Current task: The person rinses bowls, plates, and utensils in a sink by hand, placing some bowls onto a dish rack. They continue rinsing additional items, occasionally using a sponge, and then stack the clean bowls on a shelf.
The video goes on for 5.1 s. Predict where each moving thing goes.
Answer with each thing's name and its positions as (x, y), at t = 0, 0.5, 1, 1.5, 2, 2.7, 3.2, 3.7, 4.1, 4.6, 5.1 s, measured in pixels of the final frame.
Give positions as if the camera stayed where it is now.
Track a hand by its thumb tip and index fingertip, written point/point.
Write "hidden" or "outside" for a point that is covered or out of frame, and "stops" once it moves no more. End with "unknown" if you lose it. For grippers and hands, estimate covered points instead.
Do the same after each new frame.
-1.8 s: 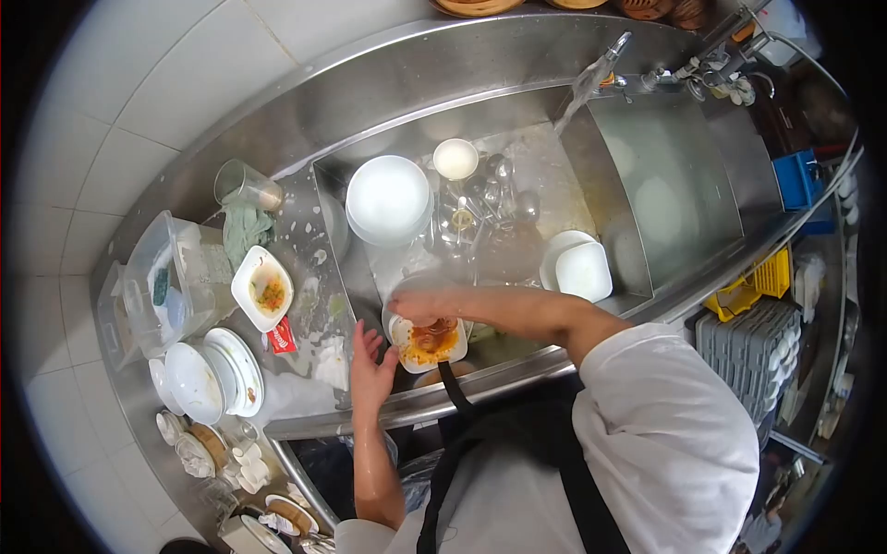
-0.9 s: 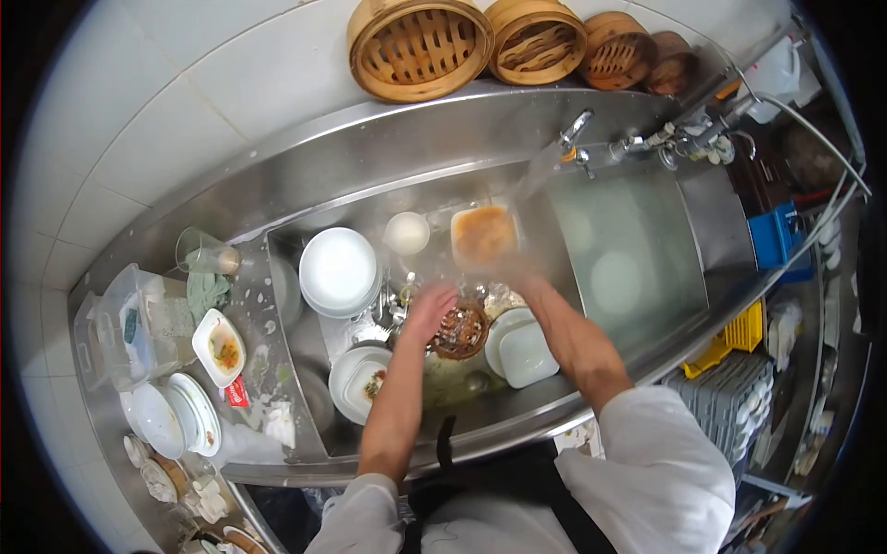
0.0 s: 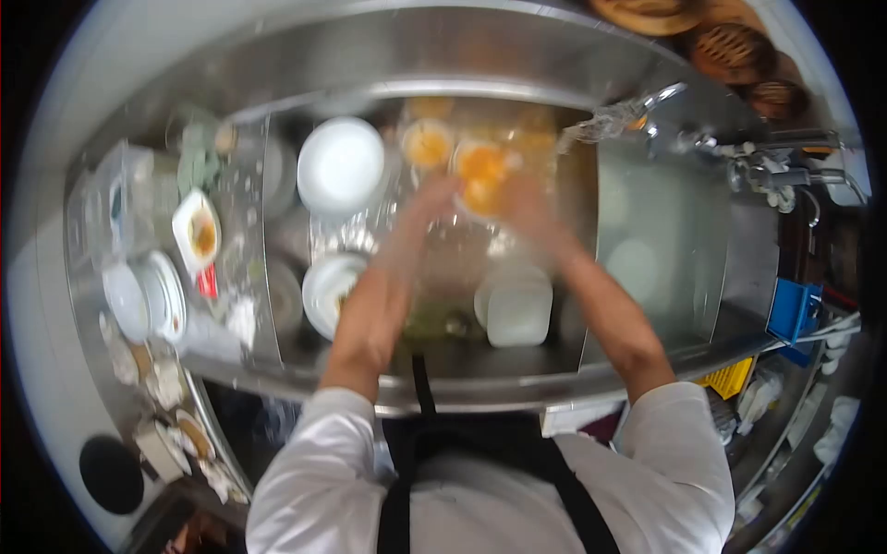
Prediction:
square white dish with red sauce: (484, 177) (507, 196) (528, 184) (508, 155) (499, 169) (539, 228) (501, 192) (523, 319) stops
square white dish with orange residue: hidden hidden hidden hidden hidden (521, 170) (530, 166) (540, 163) (502, 180) (504, 178) (497, 185)
left hand: (463, 187)/(464, 167) (488, 199)/(485, 189) (425, 418)/(429, 399) (366, 444)/(364, 418) (486, 195)/(499, 177) (500, 182)/(500, 164) (474, 185)/(467, 170) (512, 170)/(509, 155) (471, 169)/(473, 165) (471, 177)/(475, 175) (469, 173)/(465, 164)
right hand: (509, 193)/(513, 176) (523, 202)/(520, 195) (540, 171)/(547, 154) (529, 171)/(531, 160) (500, 200)/(502, 196) (569, 261)/(577, 245) (531, 198)/(540, 200) (558, 284)/(562, 275) (482, 191)/(487, 179) (487, 203)/(490, 178) (496, 199)/(495, 184)

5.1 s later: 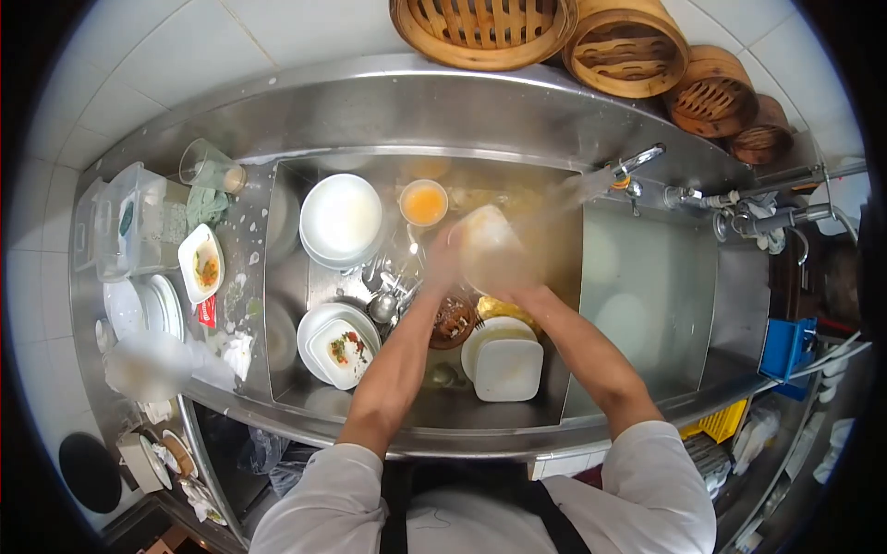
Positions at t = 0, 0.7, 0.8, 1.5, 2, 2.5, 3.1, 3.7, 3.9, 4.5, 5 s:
square white dish with orange residue: (488, 244) (480, 245) (492, 259) (505, 376) (505, 376) (505, 376) (505, 376) hidden hidden hidden hidden
square white dish with food scraps: (341, 352) (341, 352) (341, 352) (341, 352) (390, 327) (484, 232) (521, 359) (495, 377) hidden hidden hidden
square white dish with brown residue: hidden hidden hidden hidden hidden hidden (505, 225) (536, 300) (521, 373) (506, 380) (506, 380)
round white bowl: (327, 338) (327, 338) (327, 338) (327, 338) (327, 338) (327, 338) (327, 338) (327, 338) (327, 338) (345, 348) (303, 369)
left hand: (460, 233)/(458, 223) (445, 239)/(455, 236) (456, 248)/(460, 243) (339, 323)/(341, 308) (347, 341)/(362, 317) (478, 246)/(474, 231) (487, 236)/(485, 227) (492, 229)/(492, 216) (565, 204)/(567, 196) (335, 304)/(337, 302) (315, 332)/(312, 320)
right hand: (485, 258)/(484, 244) (489, 257)/(486, 240) (512, 241)/(510, 224) (506, 294)/(500, 295) (406, 326)/(409, 321) (528, 245)/(528, 252) (555, 365)/(560, 363) (563, 318)/(569, 305) (555, 360)/(553, 353) (279, 247)/(279, 243) (120, 264)/(118, 251)

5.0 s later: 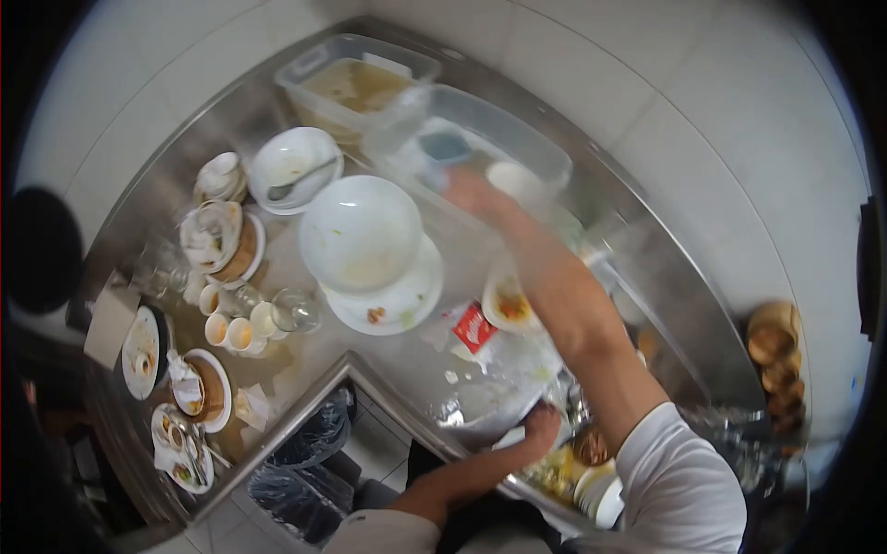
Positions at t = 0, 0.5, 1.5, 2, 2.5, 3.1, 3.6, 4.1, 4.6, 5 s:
round white bowl: (524, 440) (619, 431) (633, 420) (702, 420) (683, 437) (626, 396) (692, 418) (701, 464) (701, 464) hidden
round white bowl with noodle scraps: hidden (553, 435) (553, 435) (553, 435) (553, 435) (553, 435) (541, 434) (664, 444) (644, 418) (578, 398)
light blue sponge: (439, 177) (702, 432) (689, 431) (682, 431) hidden hidden hidden hidden (601, 419) (644, 211)
left hand: (552, 417)/(549, 405) (629, 414)/(626, 399) (623, 411)/(619, 403) (709, 406)/(704, 393) (690, 414)/(684, 408) (617, 389)/(610, 385) (527, 404)/(528, 387) (621, 434)/(643, 425) (621, 397)/(611, 383) (534, 393)/(527, 368)
right hand: (449, 191)/(446, 172) (690, 420)/(689, 419) (650, 443)/(638, 433) (687, 432)/(692, 422) (691, 415)/(692, 413) (658, 413)/(644, 401) (684, 444)/(685, 444) (717, 454)/(710, 448) (620, 418)/(620, 408) (638, 227)/(642, 202)

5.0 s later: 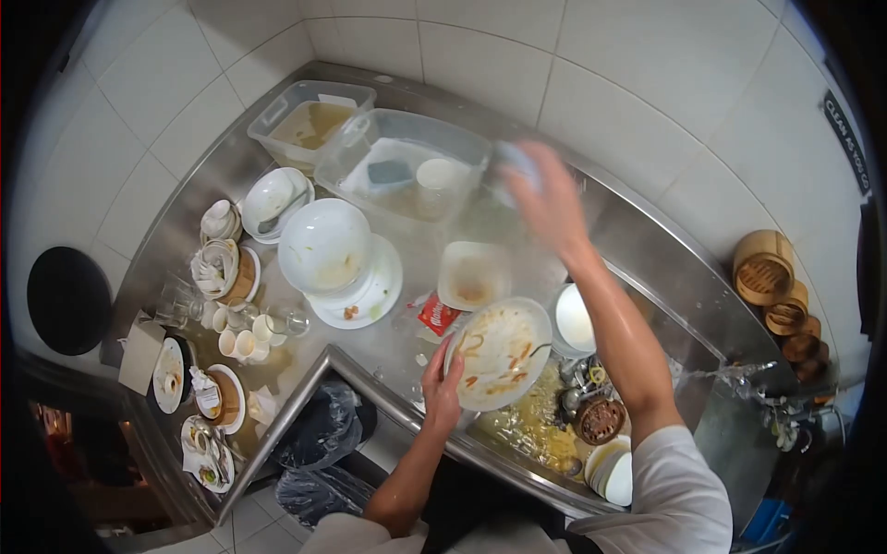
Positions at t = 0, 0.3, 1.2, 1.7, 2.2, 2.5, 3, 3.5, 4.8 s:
round white bowl with noodle scraps: (498, 353) (501, 378) (692, 390) (690, 390) (696, 384) (692, 375) (684, 391) (687, 395) (607, 388)
light blue sponge: (514, 166) hidden hidden hidden hidden hidden hidden hidden (432, 205)
left hand: (467, 356)/(462, 335) (471, 378)/(465, 353) (667, 371)/(670, 376) (665, 375)/(667, 379) (677, 363)/(669, 355) (674, 360)/(671, 355) (654, 373)/(656, 375) (665, 380)/(661, 380) (602, 372)/(598, 359)
right hand: (506, 182)/(509, 158) (415, 202)/(408, 186) (665, 384)/(669, 372) (662, 369)/(668, 361) (678, 383)/(679, 370) (669, 382)/(670, 377) (657, 384)/(656, 381) (654, 386)/(652, 384) (617, 284)/(608, 280)

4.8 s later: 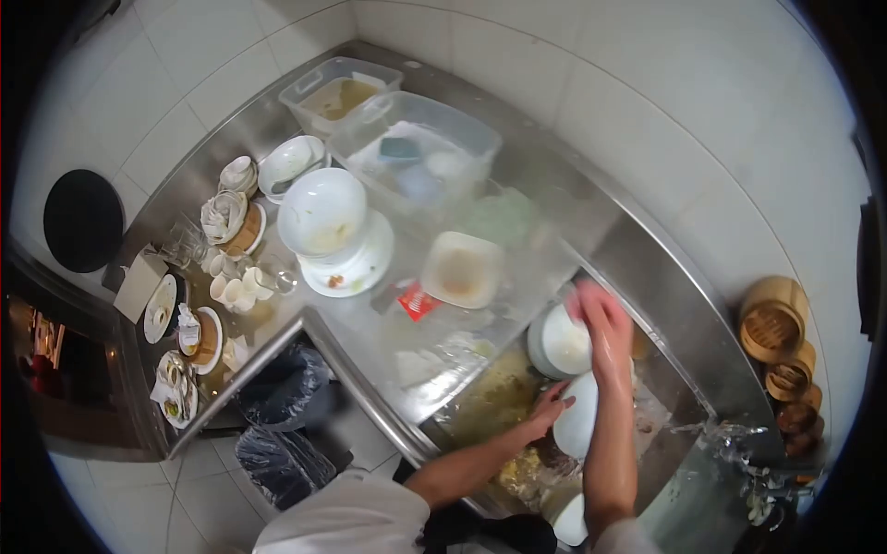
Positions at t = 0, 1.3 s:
round white bowl with noodle scraps: (577, 415) (616, 444)
left hand: (578, 398)/(577, 383) (610, 429)/(608, 430)
right hand: (600, 300)/(593, 294) (666, 446)/(665, 431)

